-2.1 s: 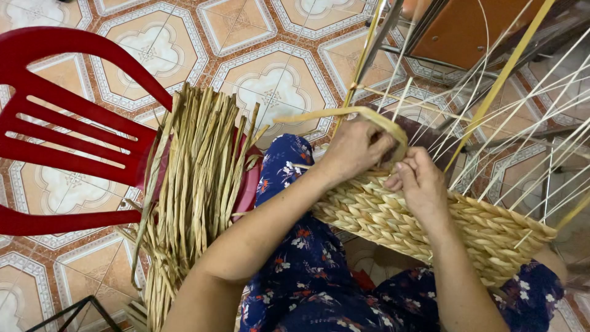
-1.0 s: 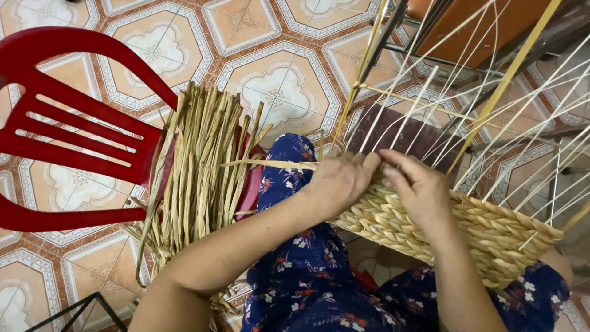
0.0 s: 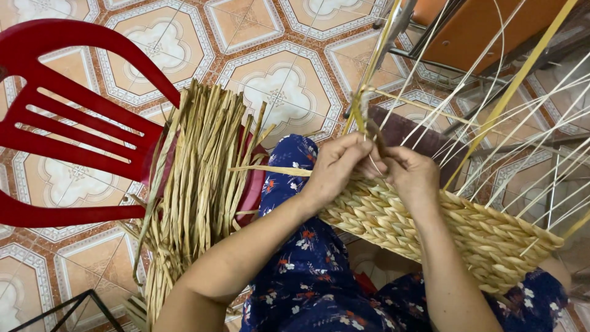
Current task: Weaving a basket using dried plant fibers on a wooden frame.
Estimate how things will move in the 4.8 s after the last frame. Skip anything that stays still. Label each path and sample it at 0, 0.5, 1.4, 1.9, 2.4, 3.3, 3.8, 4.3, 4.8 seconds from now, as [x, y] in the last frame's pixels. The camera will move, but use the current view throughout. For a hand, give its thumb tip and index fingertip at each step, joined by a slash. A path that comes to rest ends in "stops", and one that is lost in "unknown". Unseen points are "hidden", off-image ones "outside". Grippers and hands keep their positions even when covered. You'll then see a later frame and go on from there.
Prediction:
woven basket panel on stick frame: [442, 229] [441, 228] [439, 226] [440, 227] [438, 227] [435, 223] [437, 223] [425, 221] [419, 217]
flat dried fiber strand: [281, 171] [277, 175] [322, 102] [440, 45] [283, 110] [248, 152] [364, 237] [243, 207] [243, 207]
left hand: [365, 144]/[375, 160] [352, 160]/[352, 155] [360, 160]/[353, 152] [366, 124]/[382, 107] [333, 150]/[325, 141] [367, 133]/[369, 136] [366, 151]/[366, 114] [310, 144]/[308, 146] [261, 134]/[248, 131]
right hand: [387, 160]/[383, 156] [377, 164]/[377, 158] [372, 153]/[371, 154] [375, 154]/[370, 151] [372, 148]/[375, 146] [369, 150]/[373, 152] [357, 156]/[349, 150] [359, 151]/[359, 146] [377, 158]/[375, 148]

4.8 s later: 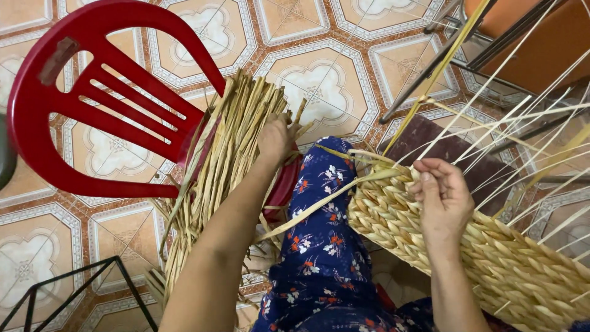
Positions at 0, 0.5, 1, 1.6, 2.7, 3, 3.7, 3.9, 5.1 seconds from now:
long dried fiber strand: [281, 138] [294, 128] [293, 138] [305, 155] [302, 140] [357, 140] [470, 76] [465, 93] [358, 130]
flat dried fiber strand: [313, 207] [313, 207] [313, 207] [313, 207] [351, 163] [358, 155] [366, 165] [358, 169] [316, 185]
left hand: [298, 128]/[286, 123] [303, 119]/[307, 116] [394, 178]/[400, 152] [400, 160]/[393, 157] [367, 172]/[387, 156] [364, 133]/[358, 130] [390, 127]/[394, 118] [394, 127]/[397, 133] [355, 151]/[357, 151]
right hand: [427, 174]/[427, 163] [430, 183]/[426, 172] [426, 171]/[426, 165] [417, 170]/[418, 169] [430, 144]/[428, 143] [384, 163]/[388, 160] [397, 145]/[400, 145] [390, 150]/[387, 150] unknown

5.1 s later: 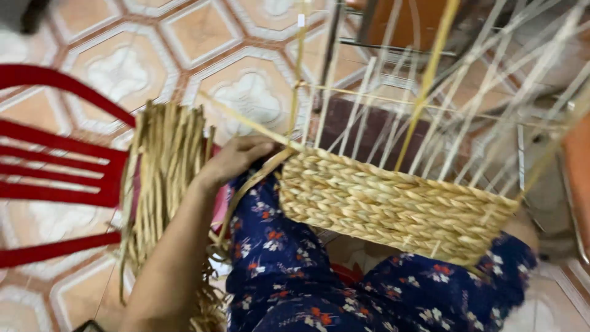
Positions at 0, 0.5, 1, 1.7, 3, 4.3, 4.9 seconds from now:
woven basket panel on stick frame: [396, 203] [381, 203] [375, 205] [369, 202] [384, 202] [376, 201] [385, 205]
long dried fiber strand: [251, 123] [251, 123] [254, 133] [251, 130] [205, 127] [213, 152] [297, 113]
flat dried fiber strand: [251, 183] [251, 183] [251, 183] [251, 183] [251, 183] [244, 87] [255, 110]
left hand: [268, 148]/[275, 148] [276, 161]/[279, 161] [273, 155]/[273, 147] [265, 151]/[262, 146] [265, 141]/[268, 139] [284, 148]/[290, 148] [289, 149]/[298, 143]

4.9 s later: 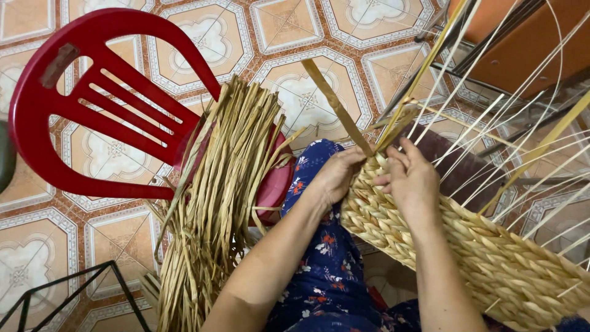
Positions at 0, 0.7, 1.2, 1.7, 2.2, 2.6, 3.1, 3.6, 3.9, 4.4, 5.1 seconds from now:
long dried fiber strand: [398, 122] [437, 151] [504, 183] [347, 244] [339, 245] [348, 257] [362, 251] [501, 162] [504, 166] [515, 165] [451, 204]
flat dried fiber strand: [336, 106] [367, 216] [373, 192] [407, 213] [436, 105] [471, 184] [423, 187] [406, 181] [403, 193] [410, 204] [411, 204]
left hand: [364, 154]/[374, 151] [368, 159]/[370, 144] [373, 162]/[382, 152] [372, 162]/[377, 154] [376, 146]/[375, 141] [382, 150]/[382, 148] [385, 142]/[385, 151] [392, 159]/[389, 160] [386, 150]/[391, 152] [395, 160]/[398, 161] [393, 155]/[395, 136]
right hand: [391, 161]/[401, 139] [395, 168]/[392, 159] [439, 213]/[436, 202] [353, 308]/[346, 308] [391, 154]/[393, 149] [393, 167]/[400, 155] [369, 209]/[376, 185] [425, 162]/[416, 158] [424, 146]/[420, 140] [429, 192]/[447, 167] [438, 199]/[454, 196]

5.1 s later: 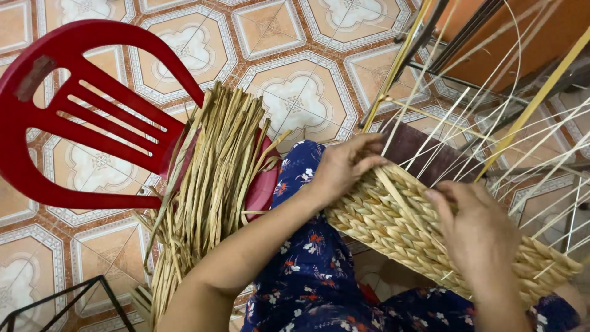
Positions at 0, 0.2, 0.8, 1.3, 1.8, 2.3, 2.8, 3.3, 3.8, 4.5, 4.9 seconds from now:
long dried fiber strand: [442, 203] [444, 210] [428, 239] [421, 249] [422, 246] [475, 204] [511, 178] [526, 225] [527, 272] [551, 280] [551, 280]
flat dried fiber strand: [404, 205] [387, 193] [438, 152] [418, 175] [421, 186] [414, 191] [406, 195] [411, 221] [411, 215] [451, 174] [437, 170]
left hand: [383, 157]/[384, 139] [388, 156]/[384, 149] [390, 163]/[386, 158] [399, 165]/[402, 163] [404, 161]/[394, 149] [405, 173]/[404, 170] [398, 166]/[397, 166] [399, 167]/[403, 171] [404, 155]/[403, 152] [418, 176]/[407, 175] [419, 171]/[414, 173]
right hand: [429, 198]/[445, 195] [397, 216]/[407, 208] [408, 169]/[408, 165] [424, 182]/[434, 172] [430, 200]/[440, 202] [439, 200]/[439, 195] [418, 170]/[418, 160] [448, 193]/[444, 178] [450, 211]/[462, 210] [449, 176]/[443, 162] [431, 185]/[431, 182]

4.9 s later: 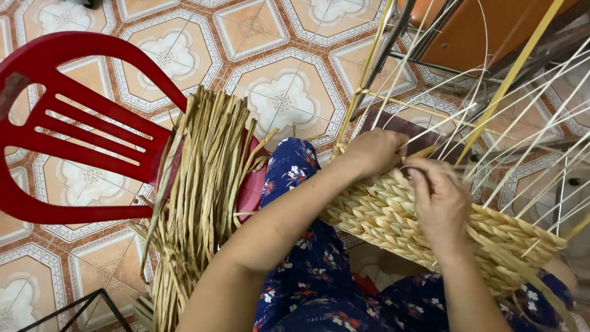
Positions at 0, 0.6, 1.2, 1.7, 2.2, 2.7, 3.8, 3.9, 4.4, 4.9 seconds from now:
long dried fiber strand: [507, 258] [504, 241] [505, 223] [501, 178] [495, 195] [494, 219] [437, 204] [448, 224] [445, 220] [445, 220]
flat dried fiber strand: [419, 155] [414, 178] [414, 191] [413, 203] [413, 200] [415, 196] [439, 173] [439, 185] [432, 186] [430, 184]
left hand: [402, 158]/[397, 161] [397, 153]/[397, 150] [414, 174]/[411, 169] [408, 167]/[405, 167] [413, 172]/[419, 170] [410, 160]/[411, 154] [425, 174]/[421, 180] [422, 176]/[421, 180] [393, 149]/[400, 145] [345, 143]/[346, 156]
right hand: [414, 171]/[413, 168] [437, 199]/[451, 203] [439, 193]/[444, 189] [445, 161]/[439, 160] [460, 191]/[467, 175] [460, 206]/[472, 207] [440, 180]/[442, 176] [445, 188]/[453, 179] [446, 198]/[454, 205] [445, 199]/[454, 204]

